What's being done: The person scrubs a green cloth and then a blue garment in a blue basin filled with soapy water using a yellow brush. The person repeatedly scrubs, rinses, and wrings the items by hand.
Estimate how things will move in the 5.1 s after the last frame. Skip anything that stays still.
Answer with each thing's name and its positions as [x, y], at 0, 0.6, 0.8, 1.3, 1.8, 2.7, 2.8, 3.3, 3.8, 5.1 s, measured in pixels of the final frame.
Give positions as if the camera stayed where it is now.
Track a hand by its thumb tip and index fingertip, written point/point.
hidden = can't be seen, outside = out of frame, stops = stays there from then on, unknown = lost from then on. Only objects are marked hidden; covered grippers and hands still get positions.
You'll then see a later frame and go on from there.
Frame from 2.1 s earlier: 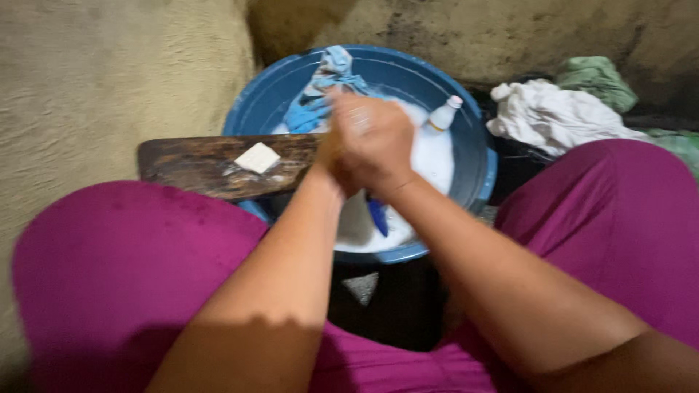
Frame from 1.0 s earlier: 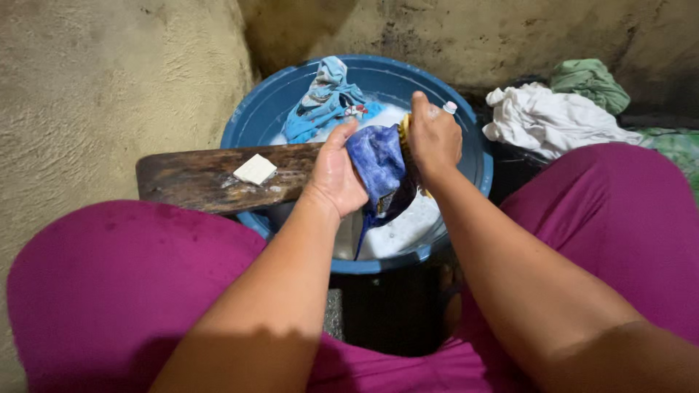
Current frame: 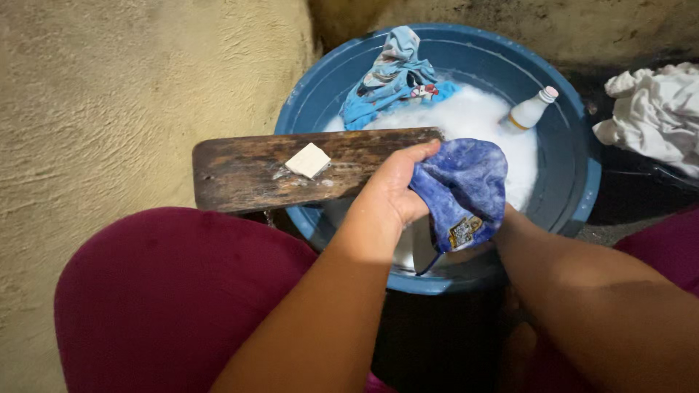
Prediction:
blue baseball cap: [459, 192] [474, 223] [462, 195] [460, 204] [464, 255] [435, 196] [447, 187] [478, 215] [476, 211] [456, 205]
yellow scrub brush: [486, 173] [428, 139] [583, 187] [577, 190] [549, 176] [498, 270] [572, 258] [607, 191] [601, 201] [537, 197]
left hand: [436, 140]/[450, 143] [452, 110]/[482, 109] [445, 122]/[475, 121] [455, 134]/[493, 142] [458, 139]/[501, 142] [433, 135]/[458, 142] [434, 134]/[459, 137] [474, 145]/[515, 160] [466, 140]/[515, 154] [425, 154]/[454, 151]
right hand: [461, 163]/[452, 180] [452, 73]/[450, 98] [492, 105]/[492, 105] [501, 95]/[497, 120] [456, 122]/[456, 123] [449, 257]/[444, 223] [469, 231]/[475, 208] [538, 80]/[531, 102] [533, 87]/[528, 120] [550, 111]/[546, 129]

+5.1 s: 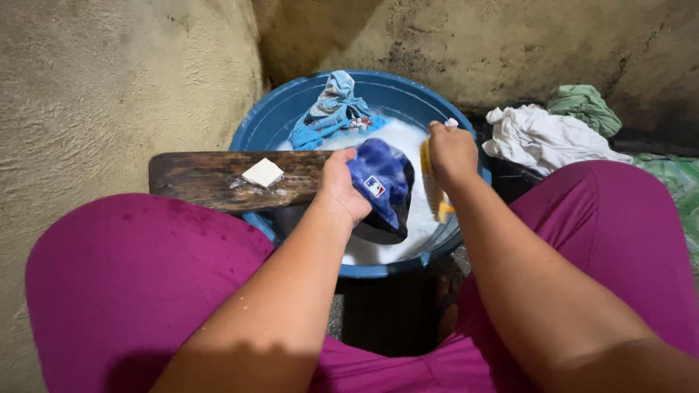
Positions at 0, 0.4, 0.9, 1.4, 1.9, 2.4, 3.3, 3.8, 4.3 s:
blue baseball cap: [380, 186] [372, 201] [385, 180] [381, 174] [339, 163] [378, 192] [381, 204] [381, 229] [382, 232]
yellow scrub brush: [434, 178] [421, 179] [445, 166] [447, 163] [422, 155] [435, 152] [420, 151] [412, 151] [411, 155]
left hand: [356, 149]/[375, 146] [369, 161]/[378, 169] [389, 156]/[400, 158] [396, 178]/[400, 174] [395, 181]/[396, 178] [371, 135]/[397, 142] [365, 143]/[391, 160] [373, 143]/[399, 151] [358, 140]/[390, 144]
right hand: [432, 118]/[434, 133] [419, 127]/[420, 139] [407, 104]/[409, 125] [397, 104]/[396, 114] [387, 102]/[382, 106] [375, 112]/[379, 127] [375, 116]/[369, 116] [364, 112]/[362, 118] [344, 131]/[354, 145]

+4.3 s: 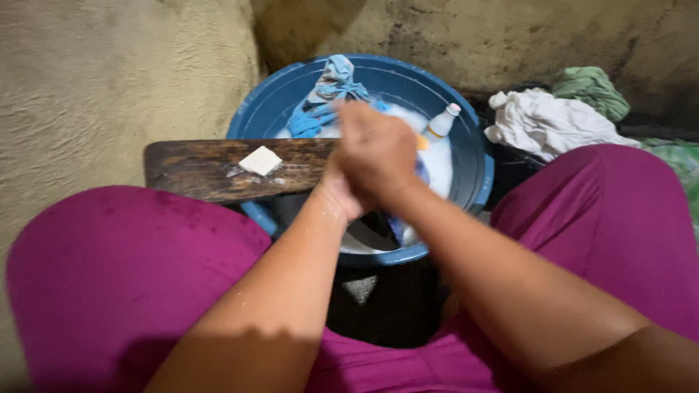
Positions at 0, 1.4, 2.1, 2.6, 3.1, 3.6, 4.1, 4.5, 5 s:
blue baseball cap: [384, 223] [386, 172] [386, 209] [380, 184] [384, 184] [387, 207] [403, 178] [370, 160] [369, 174]
yellow scrub brush: [415, 142] [453, 155] [421, 148] [428, 163] [448, 155] [424, 150] [400, 153] [424, 161] [421, 175]
left hand: [359, 126]/[393, 130] [376, 131]/[407, 132] [368, 132]/[396, 132] [358, 143]/[376, 142] [368, 135]/[389, 141] [367, 135]/[387, 138] [359, 127]/[388, 133] [341, 115]/[378, 120] [355, 130]/[388, 135]
right hand: [344, 117]/[355, 132] [402, 86]/[410, 112] [353, 114]/[355, 117] [417, 104]/[418, 115] [391, 94]/[392, 109] [363, 96]/[368, 117] [338, 117]/[345, 123] [433, 101]/[428, 123] [381, 100]/[377, 120]

